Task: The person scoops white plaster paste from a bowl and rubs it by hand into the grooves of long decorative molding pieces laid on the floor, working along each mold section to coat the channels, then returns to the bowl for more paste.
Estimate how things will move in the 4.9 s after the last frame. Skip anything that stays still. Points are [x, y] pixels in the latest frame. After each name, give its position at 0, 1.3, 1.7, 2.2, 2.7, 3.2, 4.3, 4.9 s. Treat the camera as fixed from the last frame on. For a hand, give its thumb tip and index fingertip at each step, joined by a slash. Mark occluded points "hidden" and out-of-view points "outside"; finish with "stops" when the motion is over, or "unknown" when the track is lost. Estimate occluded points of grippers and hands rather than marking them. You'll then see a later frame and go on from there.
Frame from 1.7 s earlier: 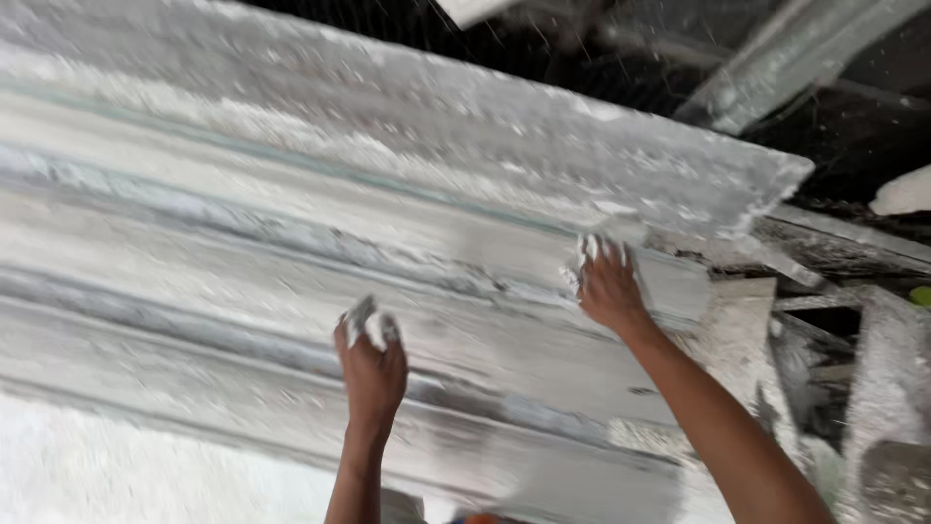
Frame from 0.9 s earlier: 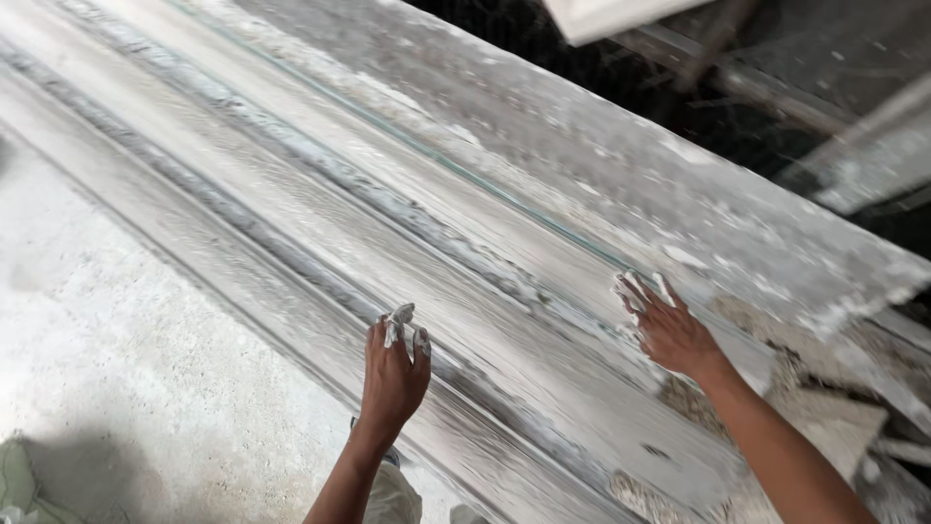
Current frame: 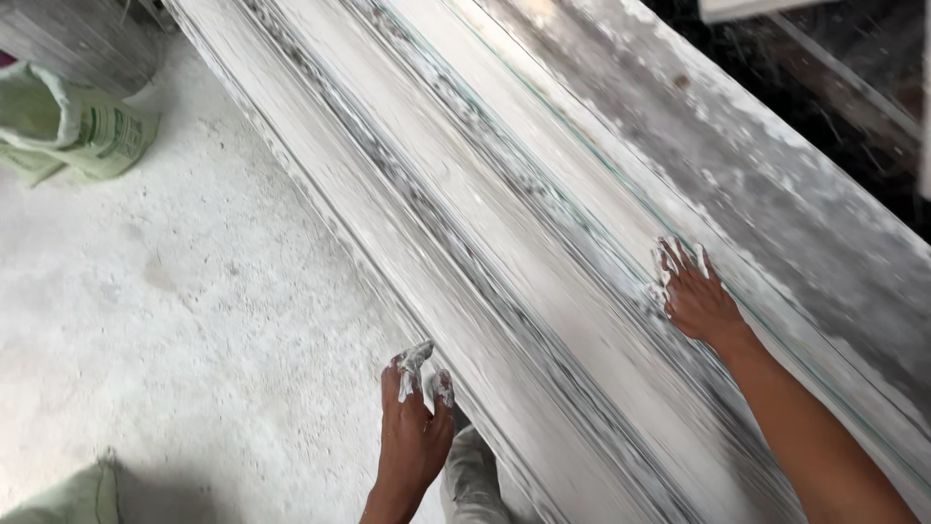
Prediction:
left hand: [444, 387]/[428, 358] [255, 61]/[252, 43] [233, 35]/[227, 19] [225, 23]/[218, 6] [257, 54]/[256, 42] [308, 13]/[318, 2] [500, 284]/[501, 238] outside
right hand: [669, 299]/[663, 259] outside outside [326, 18]/outside [306, 43]/[329, 20] [436, 192]/[467, 170] [637, 419]/[673, 389] outside

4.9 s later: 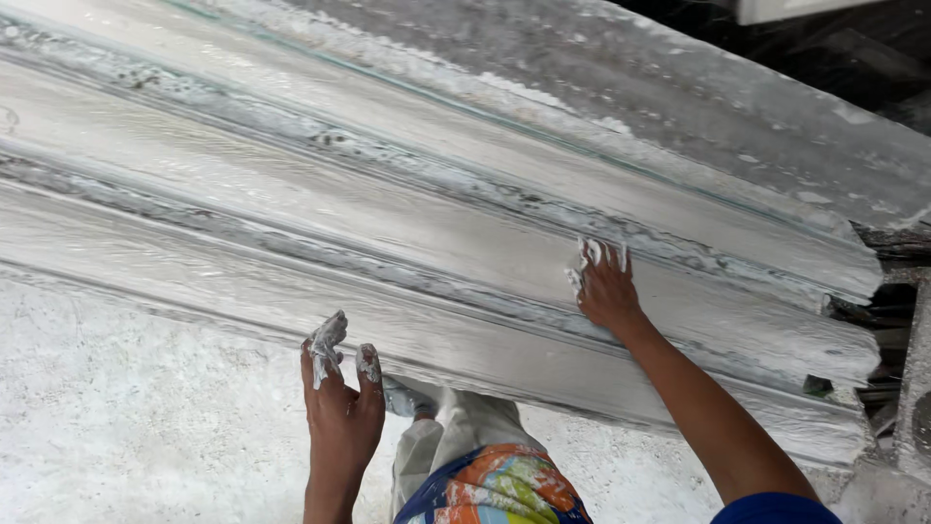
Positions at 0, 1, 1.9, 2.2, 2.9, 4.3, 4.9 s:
left hand: [368, 353]/[341, 324] [755, 414]/[742, 382] [518, 418]/[481, 406] [314, 433]/[260, 416] outside outside outside
right hand: [580, 289]/[584, 246] [777, 369]/[767, 328] [561, 290]/[544, 249] [440, 247]/[417, 207] [81, 144]/[32, 96] outside [169, 94]/[186, 87]

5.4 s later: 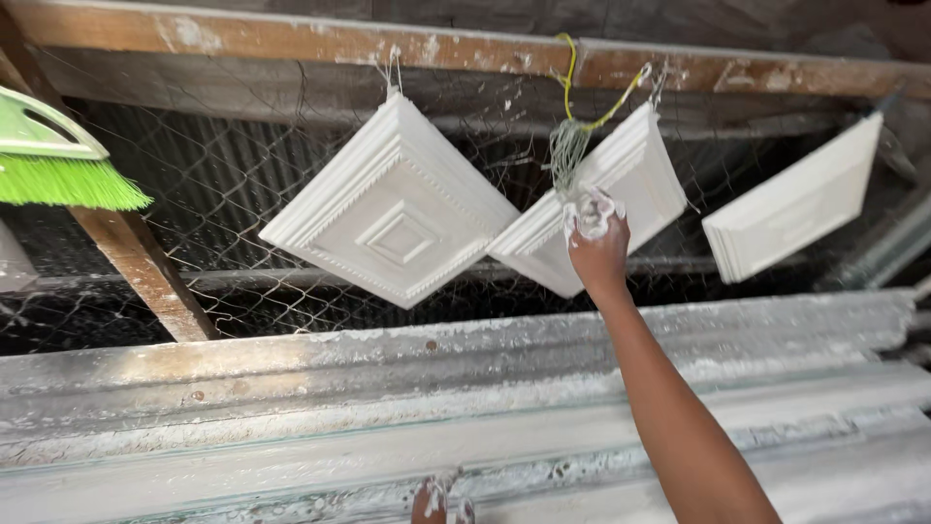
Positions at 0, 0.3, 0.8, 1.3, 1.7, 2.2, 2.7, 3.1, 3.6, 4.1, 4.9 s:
bent wire loop: hidden hidden hidden [638, 66] [663, 114] [524, 334] [465, 439] [472, 459] [464, 466] outside outside
bent wire loop: hidden hidden hidden hidden hidden hidden hidden [566, 156] [648, 80] [378, 522] outside
left hand: [457, 474]/[450, 446] [454, 468]/[447, 442] [467, 477]/[459, 453] [467, 479]/[459, 455] [470, 482]/[461, 457] [520, 429]/[502, 399] [452, 445]/[457, 440] [463, 464]/[459, 456] [454, 476]/[456, 474] outside outside
right hand: [572, 223]/[586, 201] [540, 186]/[562, 160] [579, 183]/[585, 165] [626, 118]/[632, 103] [632, 179]/[641, 167] [543, 390]/[549, 357] [552, 393]/[552, 360] [565, 163]/[572, 157] [635, 99]/[637, 87] [403, 511]/[394, 492] [40, 513]/[22, 509]

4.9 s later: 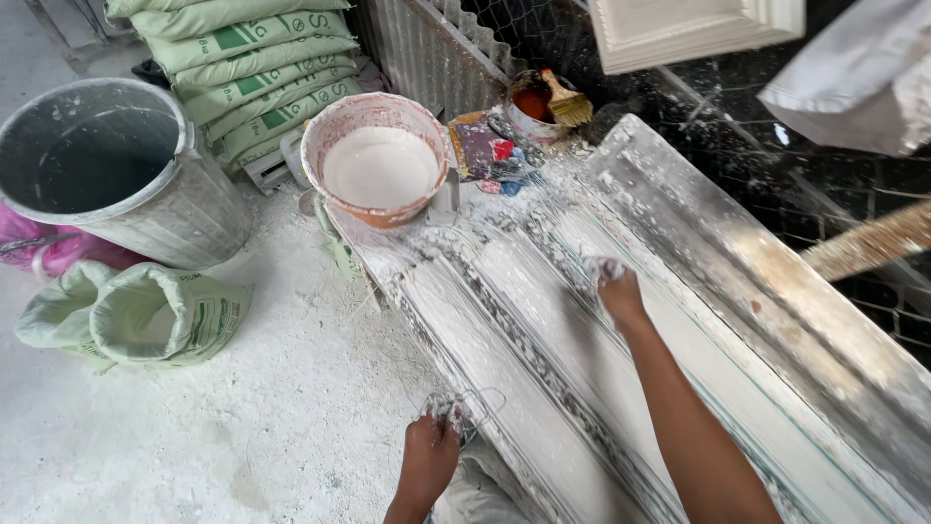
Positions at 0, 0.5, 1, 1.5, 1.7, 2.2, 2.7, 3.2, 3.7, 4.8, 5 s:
bent wire loop: [474, 405] [452, 307] [451, 254] [415, 284] [415, 288] [403, 262] [406, 268] [409, 274] [404, 279] [411, 264] [411, 259]
bent wire loop: [596, 265] [570, 199] [552, 212] stops
bent wire loop: hidden hidden [502, 276] [502, 238] [484, 229] stops
left hand: [449, 428]/[449, 437] [442, 355]/[438, 357] [465, 307]/[457, 314] [424, 330]/[422, 333] [417, 333]/[414, 335] [416, 299]/[417, 302] [405, 300]/[409, 292] [418, 304]/[416, 296] [410, 330]/[421, 321] [426, 342]/[439, 326] [447, 384]/[460, 375]
right hand: [599, 276]/[591, 263] [577, 211]/[570, 200] [522, 321]/[530, 311] [531, 284]/[536, 282] [536, 290]/[545, 283] [432, 325]/[438, 311] [423, 320]/[437, 303] [474, 330]/[479, 321] [450, 335]/[457, 320] [540, 467]/[547, 450] [469, 370]/[489, 353]

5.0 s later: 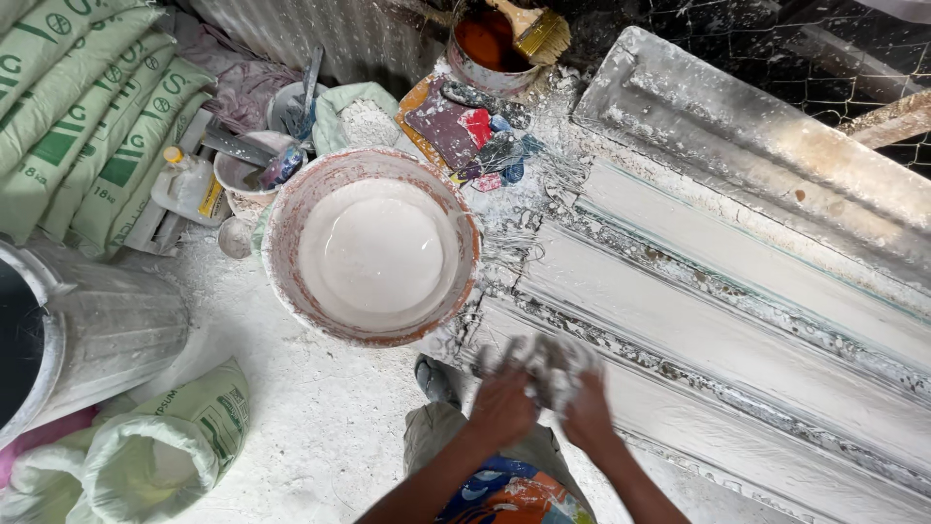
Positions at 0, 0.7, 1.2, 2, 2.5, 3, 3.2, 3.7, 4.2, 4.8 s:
bent wire loop: [514, 247] [514, 247] [514, 247] [514, 247] [514, 247] [529, 246] [539, 249] [503, 240] [513, 234] [515, 243]
left hand: [532, 399]/[534, 378] [518, 384]/[511, 377] [481, 354]/[473, 349] [478, 364]/[470, 362] [558, 377]/[558, 346] [518, 252]/[506, 247] [519, 260]/[513, 261] [495, 258]/[492, 257] [502, 252]/[500, 251] [515, 272]/[501, 262]
right hand: [548, 377]/[553, 347] [599, 404]/[614, 367] [517, 371]/[524, 342] [530, 367]/[548, 335] [615, 368]/[626, 332] [564, 299]/[563, 269] [548, 258]/[545, 245] [499, 274]/[505, 243] [544, 251]/[534, 236] [551, 270]/[550, 268]

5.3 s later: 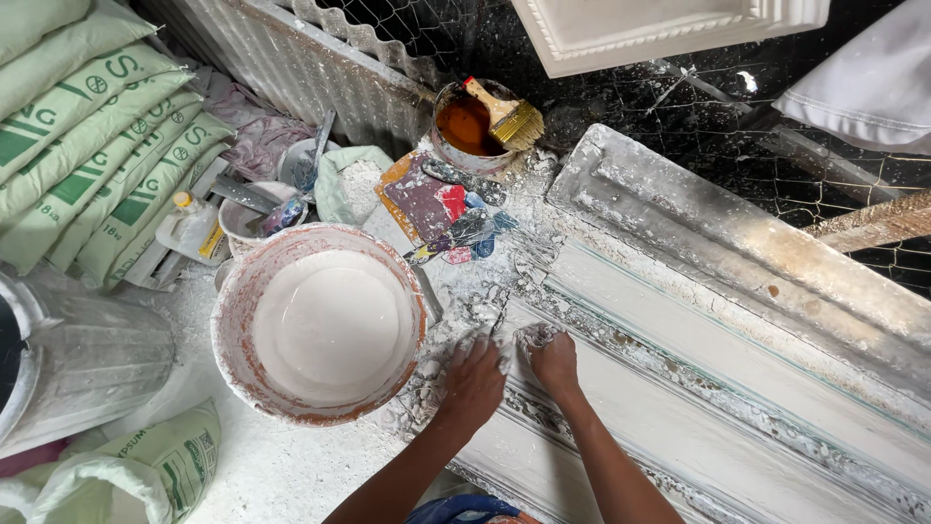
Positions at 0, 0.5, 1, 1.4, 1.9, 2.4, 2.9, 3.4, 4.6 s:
left hand: [499, 371]/[494, 363] [511, 372]/[501, 361] [497, 370]/[486, 370] [511, 366]/[501, 356] [532, 298]/[523, 304] [525, 256]/[521, 248] [525, 268]/[518, 272] [519, 257]/[510, 263] [546, 310]/[539, 307]
right hand: [529, 341]/[531, 339] [631, 424]/[630, 403] [519, 365]/[516, 320] [604, 421]/[613, 372] [561, 296]/[568, 274] [559, 265]/[573, 241] [538, 287]/[541, 267] [558, 263]/[553, 256] [585, 292]/[582, 285]

